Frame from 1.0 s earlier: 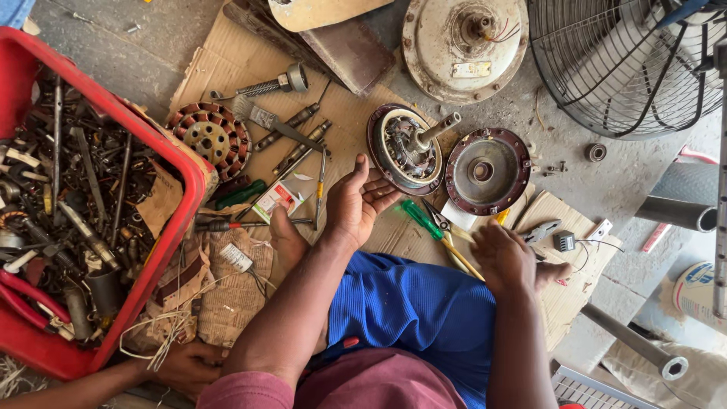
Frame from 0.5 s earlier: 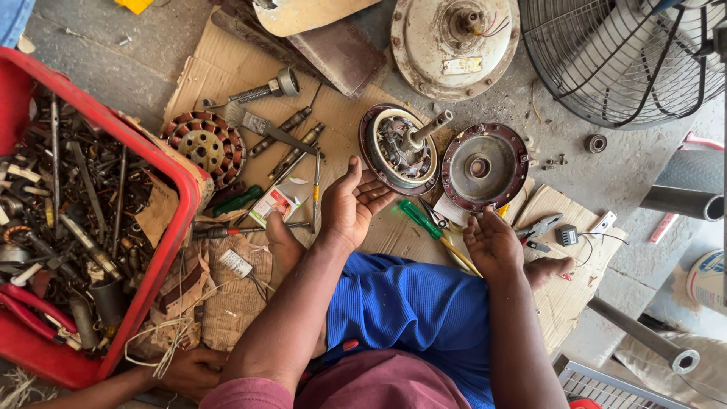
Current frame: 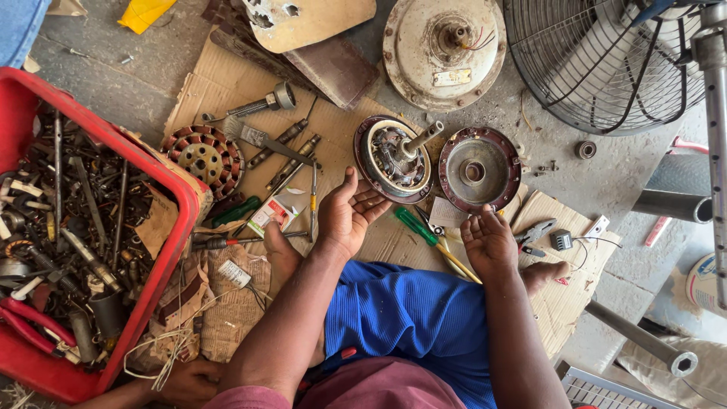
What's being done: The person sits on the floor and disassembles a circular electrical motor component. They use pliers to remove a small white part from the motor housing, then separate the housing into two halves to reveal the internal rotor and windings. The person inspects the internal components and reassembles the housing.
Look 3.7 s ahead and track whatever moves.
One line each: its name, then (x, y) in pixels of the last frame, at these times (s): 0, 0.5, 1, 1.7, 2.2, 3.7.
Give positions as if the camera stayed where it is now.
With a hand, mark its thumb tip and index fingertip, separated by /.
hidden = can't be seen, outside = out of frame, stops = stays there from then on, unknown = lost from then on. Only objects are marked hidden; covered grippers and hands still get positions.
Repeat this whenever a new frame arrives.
motor housing half with shaft and windings: (393, 158) (393, 157) (393, 159) (389, 158) (381, 166) (380, 172)
round maroon motor housing cover: (479, 170) (479, 170) (496, 158) (429, 128) (401, 157) (384, 164)
left hand: (348, 169)/(373, 181) (350, 168)/(373, 179) (354, 171)/(374, 180) (354, 170)/(373, 179) (346, 170)/(368, 182) (337, 164)/(345, 167)
right hand: (489, 208)/(486, 209) (485, 207)/(486, 209) (503, 200)/(518, 203) (448, 175)/(456, 154) (410, 204)/(409, 189) (418, 199)/(413, 194)

